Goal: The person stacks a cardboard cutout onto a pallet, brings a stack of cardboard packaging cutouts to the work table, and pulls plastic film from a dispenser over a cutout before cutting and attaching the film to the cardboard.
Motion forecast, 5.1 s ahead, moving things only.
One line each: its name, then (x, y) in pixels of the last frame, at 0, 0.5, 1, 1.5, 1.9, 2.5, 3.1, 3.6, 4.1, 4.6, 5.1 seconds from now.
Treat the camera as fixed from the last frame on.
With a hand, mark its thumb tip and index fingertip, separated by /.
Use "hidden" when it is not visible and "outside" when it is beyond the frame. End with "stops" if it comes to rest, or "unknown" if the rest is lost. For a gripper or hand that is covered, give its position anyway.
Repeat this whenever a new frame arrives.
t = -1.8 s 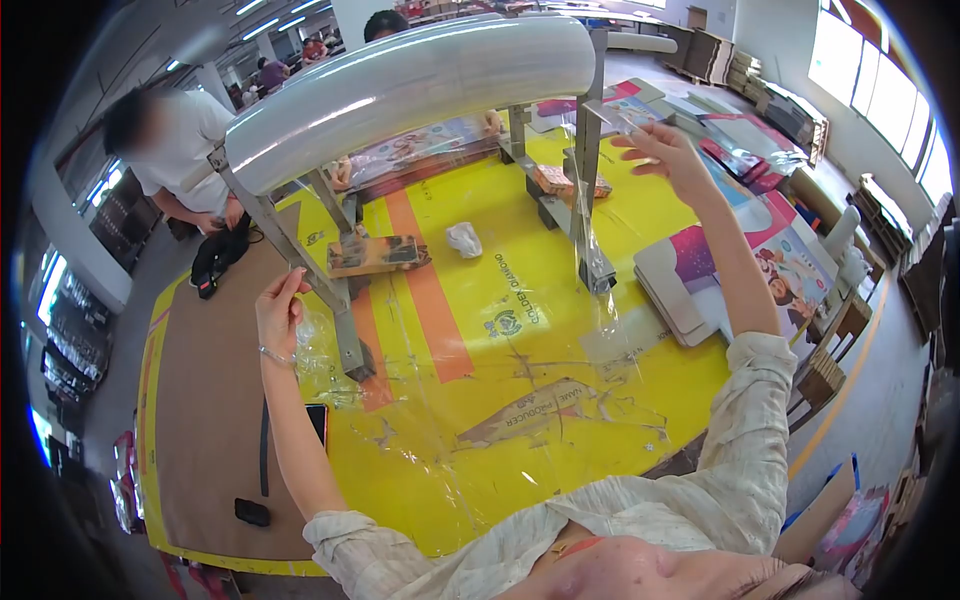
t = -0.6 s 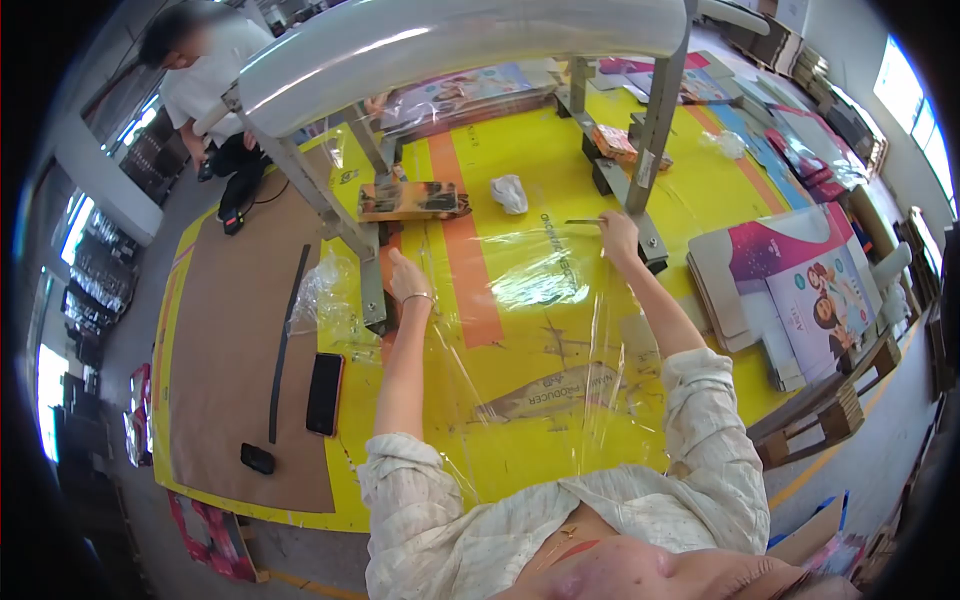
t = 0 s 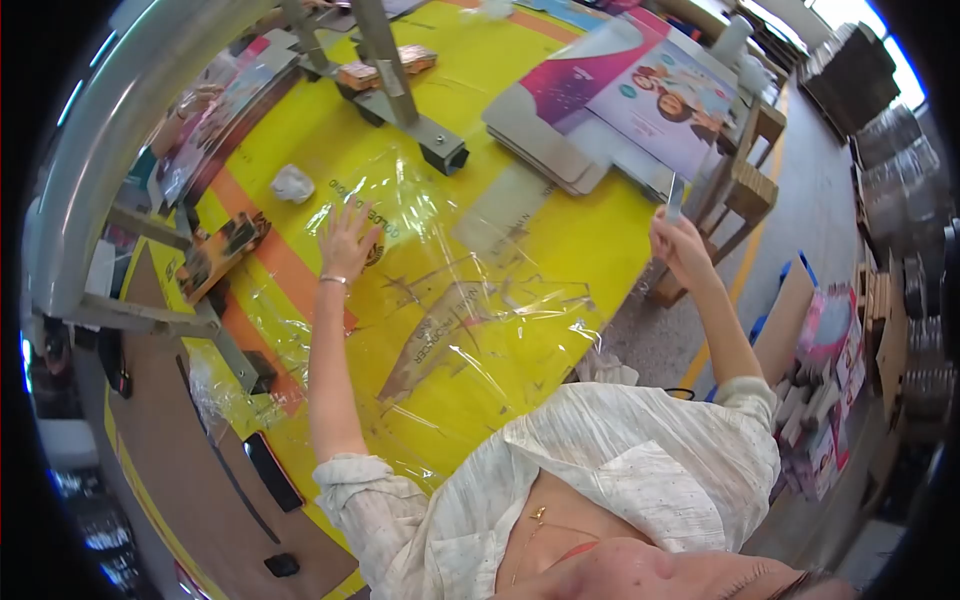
small metal cutting blade: (674, 198) (651, 322) (661, 282) (646, 197) (642, 173) (658, 282) (705, 219) (630, 295) (627, 290) (630, 277) (366, 168)
pink and lilac Ariel cardboard cutout: (630, 102) (630, 102) (630, 102) (630, 102) (634, 94) (592, 140) (401, 241) (415, 356) (425, 344) stops
clear plastic film sheet: (399, 309) (431, 299) (439, 287) (456, 309) (456, 322) (312, 330) (312, 330) (312, 330) (312, 330) (312, 330) (323, 272)
right hand: (657, 224)/(655, 225) (626, 340)/(649, 333) (643, 305)/(656, 309) (665, 188)/(665, 177) (666, 190)/(667, 185) (640, 251)/(651, 260) (666, 208)/(675, 224) (601, 291)/(621, 304) (593, 294)/(614, 306) (604, 278)/(611, 280) (387, 161)/(381, 160)

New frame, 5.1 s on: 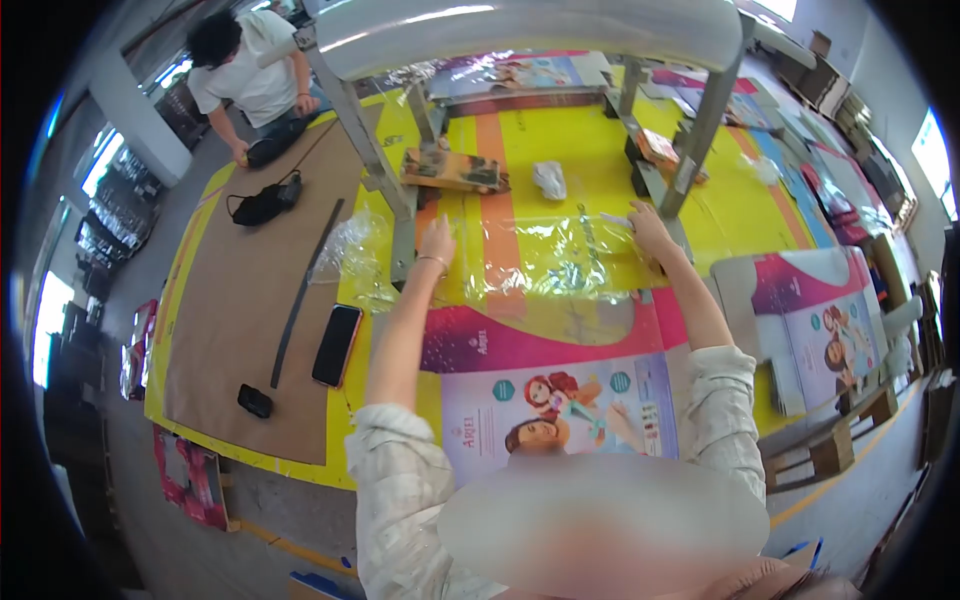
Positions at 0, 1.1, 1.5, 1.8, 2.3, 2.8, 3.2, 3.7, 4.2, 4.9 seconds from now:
small metal cutting blade: (617, 220) (677, 389) (655, 373) (737, 431) (690, 474) (725, 457) (661, 481) (713, 402) (774, 356) (777, 343)
clear plastic film sheet: (540, 262) (561, 360) (562, 354) (571, 357) (555, 379) (555, 378) (550, 382) (551, 360) stops
left hand: (456, 233)/(450, 219) (436, 405)/(432, 398) (517, 418)/(527, 380) (435, 453)/(404, 433) (439, 493)/(450, 495) (429, 477)/(457, 469) (462, 481)/(440, 444) (388, 398)/(353, 383) (381, 389)/(364, 380) (384, 389)/(366, 380)
right hand: (634, 229)/(631, 225) (688, 383)/(687, 377) (669, 381)/(669, 373) (727, 418)/(734, 422) (673, 470)/(680, 479) (702, 454)/(705, 460) (658, 469)/(669, 470) (712, 413)/(723, 411) (758, 347)/(761, 358) (767, 331)/(769, 343)

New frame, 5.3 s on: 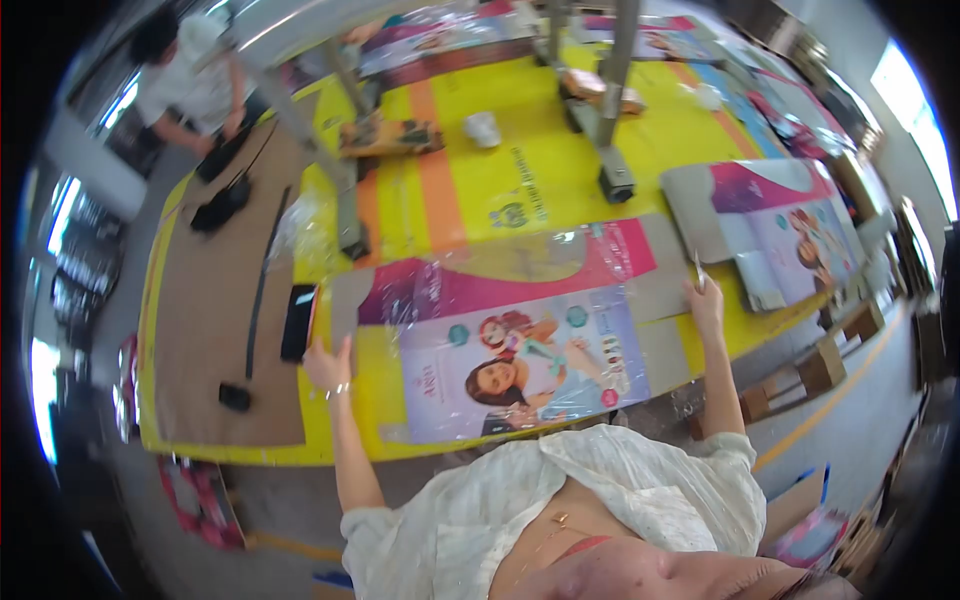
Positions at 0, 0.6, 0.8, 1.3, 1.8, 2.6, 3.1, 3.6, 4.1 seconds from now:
small metal cutting blade: (699, 271) (675, 260) (674, 259) (607, 27) (654, 44) (681, 430) (669, 418) (784, 212) (292, 125)
clear plastic film sheet: hidden hidden hidden (447, 48) (453, 58) (507, 292) (501, 260) (468, 220) (465, 215)
left hand: (348, 340)/(318, 339) (348, 342)/(325, 337) (348, 343)/(322, 335) (310, 100)/(315, 98) (300, 95)/(311, 97) (426, 485)/(431, 485) (424, 462)/(429, 459) (382, 353)/(389, 344) (302, 158)/(308, 161)
right hand: (688, 284)/(694, 286) (678, 276)/(680, 267) (682, 278)/(686, 268) (576, 33)/(579, 27) (611, 45)/(630, 59) (655, 417)/(669, 428) (650, 406)/(660, 418) (768, 227)/(781, 212) (305, 119)/(312, 115)

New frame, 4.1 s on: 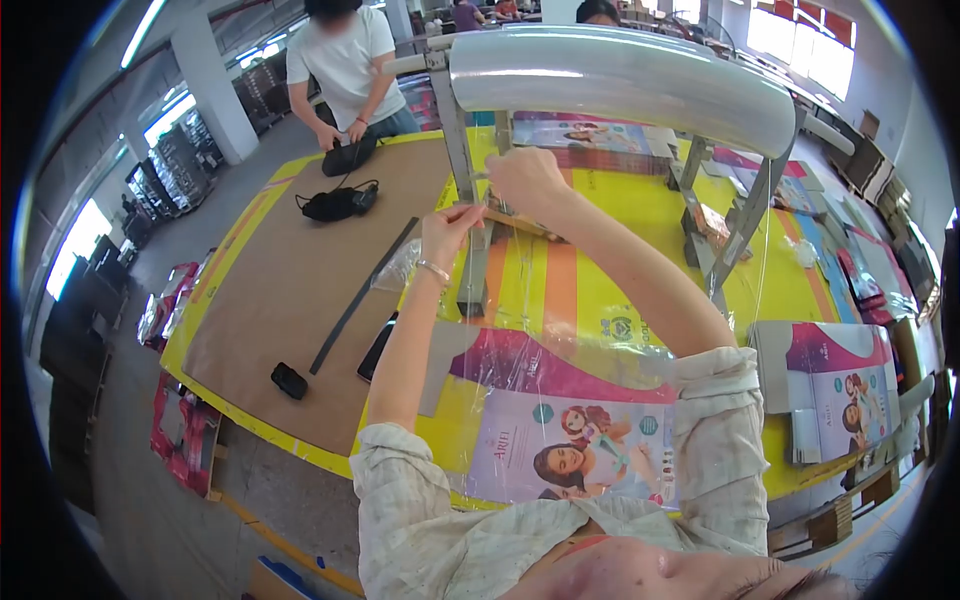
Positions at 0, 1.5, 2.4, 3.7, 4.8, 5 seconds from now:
small metal cutting blade: (485, 175) (684, 272) (727, 519) (799, 474) (774, 463) (766, 464)
pink and lilac Ariel cardboard cutout: (828, 381) (828, 381) (828, 381) (804, 383) (579, 397) (579, 401)
clear plastic film sheet: (600, 315) (587, 359) (627, 404) (599, 308) stops
left hand: (480, 207)/(482, 213) (503, 262)/(504, 272) (574, 314)/(577, 289) (713, 384)/(716, 392) (463, 403)/(468, 373) (464, 406)/(469, 378)
right hand: (500, 176)/(504, 175) (690, 273)/(693, 282) (706, 523)/(714, 523) (804, 455)/(805, 463) (742, 460)/(748, 471) (735, 461)/(739, 470)

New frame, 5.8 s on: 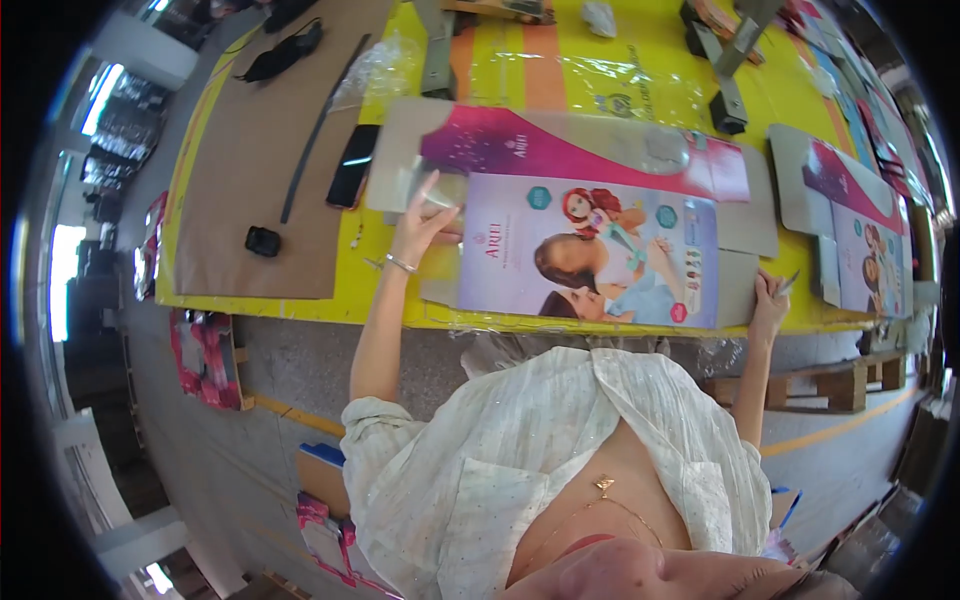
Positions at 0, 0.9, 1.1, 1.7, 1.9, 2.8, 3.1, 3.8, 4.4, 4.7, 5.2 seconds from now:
small metal cutting blade: (787, 283) (715, 124) (691, 129) (682, 124) (687, 108) (686, 114) (692, 112) (699, 111) (671, 119) (667, 119) (668, 70)
pink and lilac Ariel cardboard cutout: (585, 207) (591, 206) (592, 201) (597, 202) (600, 192) (586, 201) (583, 195) (584, 198) (585, 206) stops
left hand: (452, 211)/(433, 177) (495, 123)/(493, 103) (506, 128)/(503, 104) (506, 129)/(503, 97) (505, 131)/(498, 102) (499, 125)/(491, 104) (494, 118)/(485, 98) (491, 111)/(482, 97) (482, 116)/(482, 111) (482, 119)/(486, 110) (483, 50)/(483, 47)
right hand: (761, 278)/(764, 290) (717, 132)/(718, 124) (701, 137)/(700, 131) (697, 129)/(700, 121) (704, 110)/(712, 100) (697, 113)/(701, 109) (701, 109)/(708, 107) (699, 101)/(717, 103) (684, 122)/(690, 113) (681, 119)/(686, 109) (688, 80)/(685, 77)

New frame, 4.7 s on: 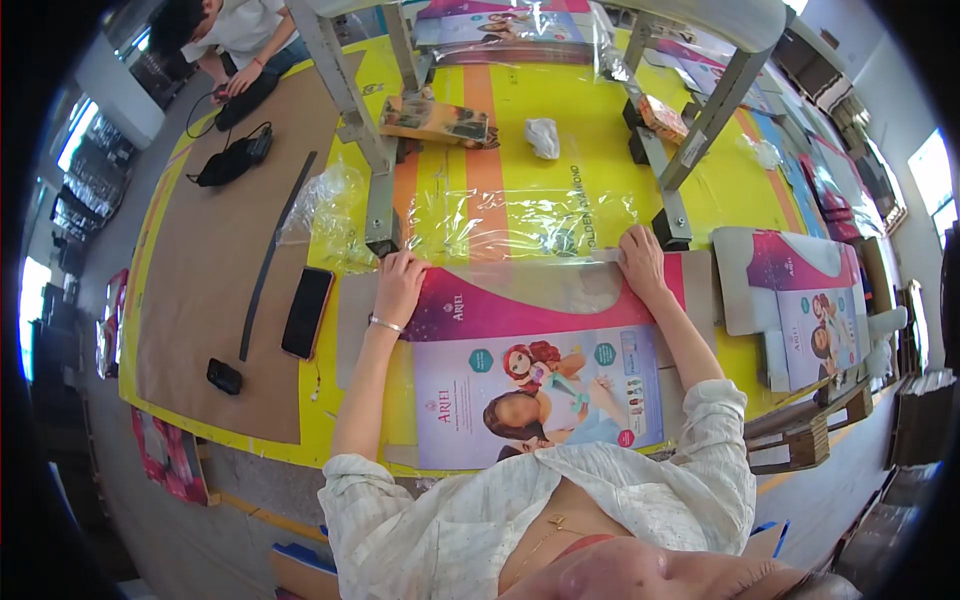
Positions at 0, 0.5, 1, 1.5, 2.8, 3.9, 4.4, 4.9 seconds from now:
small metal cutting blade: (607, 255) (608, 187) (666, 334) (728, 408) (727, 321) (777, 362) (665, 466) (640, 374)
clear plastic film sheet: (522, 225) (525, 225) (536, 291) (531, 315) stops
clear plastic film sheet: hidden hidden hidden hidden hidden (551, 299) (540, 324) (539, 261)
left hand: (424, 275)/(428, 266) (424, 184)/(424, 179) (397, 316)/(402, 313) (367, 446)/(353, 441) (440, 376)/(400, 318) (356, 375)/(365, 370) (430, 475)/(433, 473) (427, 494)/(437, 492)
right hand: (621, 252)/(626, 243) (629, 196)/(626, 192) (675, 320)/(678, 318) (717, 401)/(723, 400) (714, 309)/(701, 294) (734, 338)/(747, 356) (655, 450)/(662, 463) (719, 436)/(713, 436)

